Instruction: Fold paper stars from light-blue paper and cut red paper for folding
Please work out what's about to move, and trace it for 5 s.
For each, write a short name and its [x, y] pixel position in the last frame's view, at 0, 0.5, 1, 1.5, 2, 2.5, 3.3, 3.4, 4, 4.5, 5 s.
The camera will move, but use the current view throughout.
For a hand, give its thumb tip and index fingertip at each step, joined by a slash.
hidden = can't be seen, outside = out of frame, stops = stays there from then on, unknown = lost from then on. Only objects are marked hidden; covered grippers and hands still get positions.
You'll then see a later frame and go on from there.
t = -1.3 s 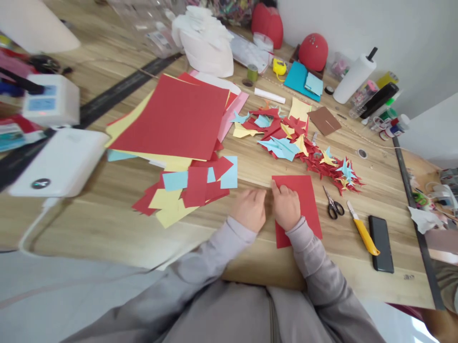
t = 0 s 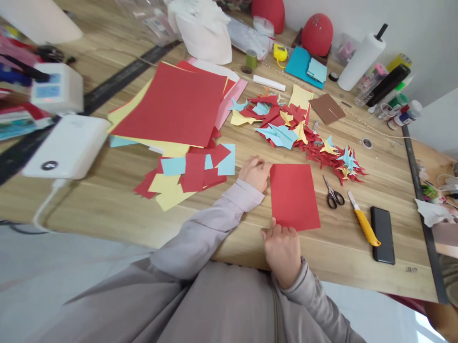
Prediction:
red paper sheet: [294, 196] [295, 198] [295, 194] [294, 194] [295, 196] [295, 197] [278, 186] [277, 185] stops
yellow utility knife: [364, 222] [364, 222] [364, 222] [364, 222] [364, 222] [364, 222] [364, 222] [365, 223] [350, 213] [326, 207] [325, 212]
left hand: [262, 173]/[272, 167] [265, 174]/[273, 165] [275, 201]/[277, 196] [274, 198]/[275, 190] [270, 177]/[271, 171] [277, 177]/[270, 166] [273, 192]/[275, 183] [282, 190]/[281, 175] [291, 195]/[288, 171] stops
right hand: [267, 232]/[272, 222] [266, 247]/[271, 247] [273, 226]/[272, 214] [271, 229]/[272, 217] [274, 231]/[273, 219] [276, 233]/[274, 221] [329, 206]/[328, 196] [344, 212]/[347, 202] [352, 220]/[353, 209] [330, 207]/[327, 209] [329, 209]/[326, 209]

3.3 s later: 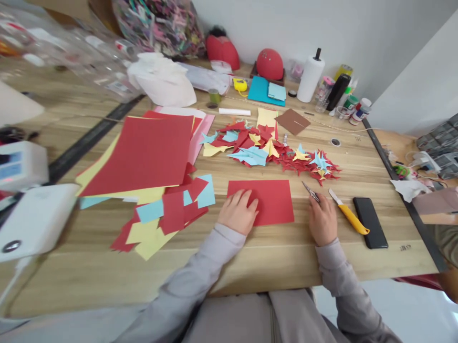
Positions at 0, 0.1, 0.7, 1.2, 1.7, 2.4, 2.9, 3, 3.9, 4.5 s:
yellow utility knife: [349, 214] [350, 214] [334, 208] [311, 209] [312, 213] [311, 221] [313, 219] [313, 219] [312, 203] [310, 211]
left hand: [256, 209]/[257, 200] [265, 204]/[262, 190] [276, 207]/[268, 185] [276, 207]/[271, 186] [275, 204]/[270, 186] [274, 203]/[270, 188] [276, 205]/[271, 185] [277, 207]/[272, 185] [276, 208]/[273, 190] [276, 209]/[273, 190]
right hand: [313, 207]/[310, 198] [328, 209]/[329, 199] [335, 214]/[335, 204] [313, 208]/[313, 211] [313, 210]/[312, 211] [303, 222]/[302, 215] [307, 220]/[300, 214] [307, 221]/[300, 213] [311, 207]/[308, 199] [312, 214]/[307, 206]

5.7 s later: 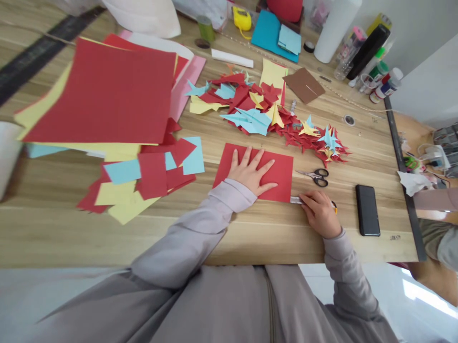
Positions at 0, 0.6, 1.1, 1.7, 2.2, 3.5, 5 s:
yellow utility knife: [312, 204] [311, 207] [312, 209] [310, 209] [309, 211] [306, 213] [299, 214]
right hand: [304, 205]/[297, 198] [303, 207]/[298, 199] [304, 209]/[297, 201] [302, 210]/[296, 200] [303, 212]/[297, 201] [300, 215]/[294, 202] [294, 215]/[285, 208]

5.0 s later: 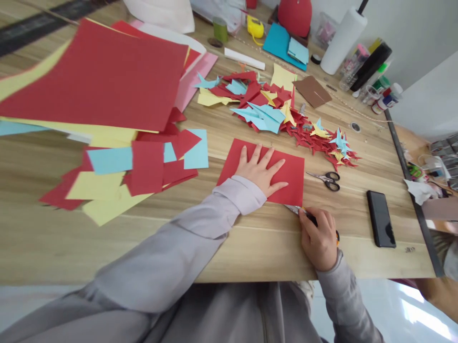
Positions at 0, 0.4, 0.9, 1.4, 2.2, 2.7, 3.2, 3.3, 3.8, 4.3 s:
red paper sheet: [263, 172] [265, 173] [266, 174] [273, 171] [273, 171] [273, 170] [274, 170] [274, 170] [274, 169] [279, 167]
yellow utility knife: [312, 219] [309, 218] [311, 217] [317, 211] [312, 211] [307, 209] [297, 206] [296, 206] [290, 206] [295, 200]
right hand: [306, 221]/[296, 212] [303, 221]/[292, 210] [306, 219]/[295, 211] [311, 212]/[302, 203] [309, 214]/[296, 204] [304, 211]/[291, 203] [294, 210]/[282, 203] [292, 209]/[281, 203] [286, 209]/[274, 203] [293, 204]/[280, 198]

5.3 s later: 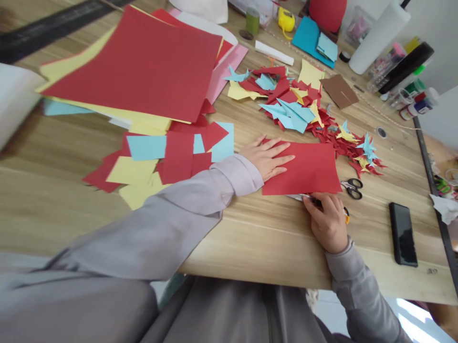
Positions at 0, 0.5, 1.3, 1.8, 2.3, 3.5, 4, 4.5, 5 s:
red paper sheet: [301, 169] [301, 169] [301, 169] [302, 168] [300, 169] [295, 183] [343, 162] [359, 152] [343, 160]
red paper half sheet: hidden hidden hidden hidden hidden hidden [301, 185] [293, 182] [197, 136]
yellow utility knife: [318, 204] [313, 204] [307, 203] [303, 204] [313, 211] [380, 230] stops
right hand: [315, 207]/[301, 198] [309, 207]/[294, 199] [302, 207]/[288, 199] [295, 207]/[284, 200] [314, 219]/[304, 211] [318, 181]/[330, 182] [380, 175]/[382, 173] [379, 173]/[379, 163] [370, 173]/[369, 166]

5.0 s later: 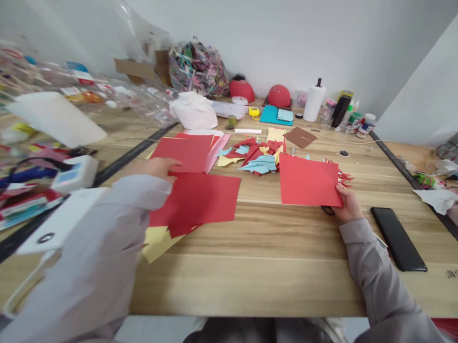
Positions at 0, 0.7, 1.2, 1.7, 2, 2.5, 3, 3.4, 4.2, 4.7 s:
red paper sheet: [310, 182] [308, 181] [286, 193] [280, 229] [273, 227] [273, 208] [278, 201] [281, 202] [280, 216] [282, 220]
red paper half sheet: [197, 198] [176, 204] stops
left hand: [188, 174]/[184, 165] [241, 201]/[238, 186] [264, 189]/[257, 171] [268, 214]/[274, 201] [268, 213]/[269, 209] [261, 199]/[260, 195] [259, 216]/[264, 207] [262, 208]/[263, 196] [275, 230]/[284, 217] [291, 239]/[292, 216]
right hand: [334, 185]/[332, 180] [334, 187]/[335, 182] [316, 196]/[320, 192] [310, 203]/[313, 199] [309, 196]/[311, 195] [297, 218]/[286, 210] [294, 210]/[292, 212] [300, 205]/[299, 215] [298, 215]/[303, 210] [299, 215]/[305, 214]

